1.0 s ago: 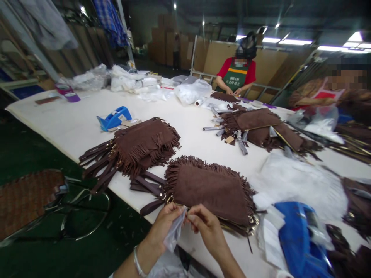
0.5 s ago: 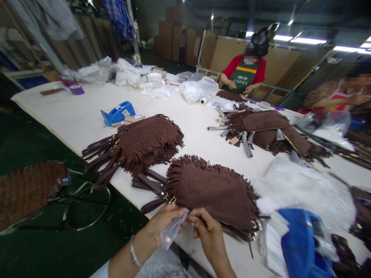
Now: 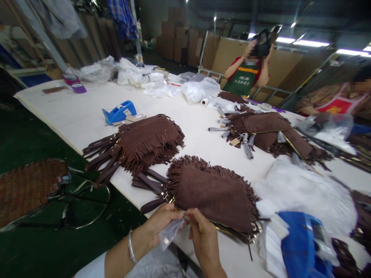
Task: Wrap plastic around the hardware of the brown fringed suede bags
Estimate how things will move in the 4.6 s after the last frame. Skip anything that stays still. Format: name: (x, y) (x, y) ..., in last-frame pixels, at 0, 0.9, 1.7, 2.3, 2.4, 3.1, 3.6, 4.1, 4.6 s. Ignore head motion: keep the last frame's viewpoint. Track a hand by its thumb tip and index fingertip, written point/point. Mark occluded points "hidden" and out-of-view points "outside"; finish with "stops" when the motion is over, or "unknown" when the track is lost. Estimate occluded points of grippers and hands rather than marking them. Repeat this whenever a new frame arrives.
small clear plastic sleeve: (171, 232) (175, 237) (177, 240) (180, 241) (181, 242) (186, 244) stops
left hand: (186, 215)/(183, 215) (186, 218)/(183, 218) (185, 218)/(184, 218) (184, 222)/(184, 222) (184, 223)/(184, 222) (188, 222)/(188, 221) (187, 222)/(187, 221) (190, 222)/(189, 221) (189, 223)/(189, 225)
right hand: (192, 218)/(186, 221) (189, 218)/(191, 213) (191, 221)/(188, 225) (186, 225)/(184, 219) (186, 225)/(184, 220) (190, 228)/(186, 222) (190, 230)/(186, 222) (190, 231)/(186, 230) (190, 230)/(185, 231)

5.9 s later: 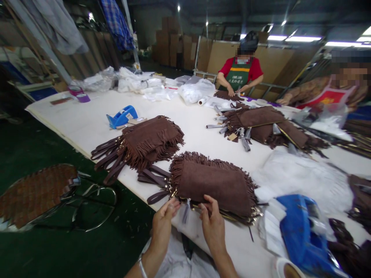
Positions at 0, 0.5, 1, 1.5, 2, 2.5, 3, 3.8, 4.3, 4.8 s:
small clear plastic sleeve: (186, 214) (188, 219) (191, 216) (192, 215) (192, 216) (193, 218) (195, 220) (192, 220) (196, 225) (190, 220)
left hand: (173, 202)/(177, 199) (185, 207)/(188, 207) (187, 204)/(188, 209) (187, 204)/(188, 209) (188, 202)/(189, 208) (189, 205)/(191, 209) (188, 204)/(190, 210) (190, 207)/(192, 208) stops
right hand: (205, 206)/(206, 197) (190, 212)/(189, 208) (193, 210)/(192, 210) (194, 209)/(192, 211) (194, 210)/(191, 211) (194, 211)/(192, 214) (195, 213)/(194, 216) stops

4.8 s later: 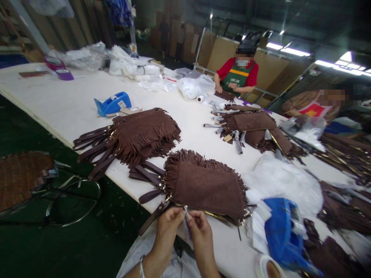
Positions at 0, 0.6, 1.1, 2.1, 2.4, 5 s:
small clear plastic sleeve: (186, 222) (179, 229) (180, 228) (181, 229) (180, 206) (180, 206)
left hand: (186, 210)/(186, 210) (190, 212)/(190, 211) (185, 209)/(187, 211) (187, 205)/(188, 209) (174, 213)/(176, 211) unknown
right hand: (189, 217)/(189, 218) (198, 221)/(195, 221) (181, 239)/(182, 247) (182, 243)/(182, 250) (190, 244)/(190, 240) (260, 209)/(260, 199)

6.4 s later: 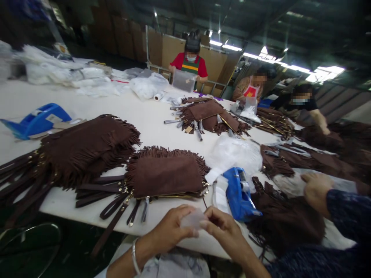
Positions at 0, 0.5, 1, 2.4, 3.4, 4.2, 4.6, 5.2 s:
small clear plastic sleeve: (193, 220) (160, 230) (137, 244) outside outside outside (73, 269) (99, 237)
brown wrist strap with gold clasp: (111, 226) (111, 226) (111, 226) (111, 226) (75, 242) (88, 234) (87, 235) (96, 227)
left hand: (194, 233)/(197, 220) (155, 236)/(154, 245) (119, 258)/(113, 277) outside outside (64, 277)/(79, 273) (78, 263)/(84, 265) (97, 231)/(108, 233)
right hand: (203, 223)/(206, 228) (170, 220)/(174, 229) (155, 223)/(157, 232) (93, 264)/(102, 270) (84, 244)/(92, 252) (87, 249)/(96, 256) (109, 218)/(118, 214) (119, 208)/(121, 213)

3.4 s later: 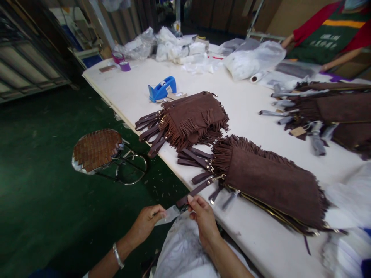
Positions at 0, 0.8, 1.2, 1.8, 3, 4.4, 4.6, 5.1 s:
small clear plastic sleeve: (168, 215) (179, 214) (182, 208) (199, 199) (212, 192) stops
brown wrist strap with gold clasp: (192, 194) (198, 194) (196, 195) (200, 195) (211, 187) (211, 190) stops
left hand: (167, 212)/(166, 220) (178, 210)/(182, 212) (186, 207)/(186, 210) (200, 194)/(202, 199) (215, 184)/(215, 185) (228, 172)/(226, 178) (227, 175)/(226, 176) (222, 175)/(222, 176)
right hand: (190, 197)/(192, 205) (191, 202)/(194, 211) (212, 191)/(210, 188) (219, 186)/(215, 190) (214, 192)/(211, 193) (224, 188)/(214, 189) stops

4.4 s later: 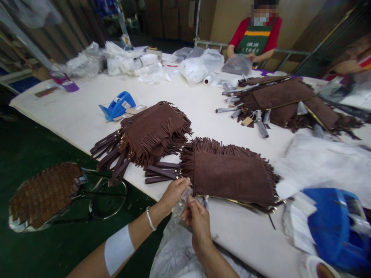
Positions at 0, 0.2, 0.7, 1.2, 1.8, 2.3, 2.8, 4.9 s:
small clear plastic sleeve: (181, 205) (181, 206) (180, 208) (182, 204) (185, 202) (188, 201) (190, 204) hidden
brown wrist strap with gold clasp: (184, 201) (183, 202) (183, 203) (183, 208) (183, 213) (188, 207) (190, 210) hidden
left hand: (190, 181)/(191, 187) (189, 185)/(191, 185) (185, 186)/(187, 186) (184, 199)/(183, 199) (184, 200)/(183, 200) (186, 204)/(188, 203) (191, 205)/(191, 202) unknown

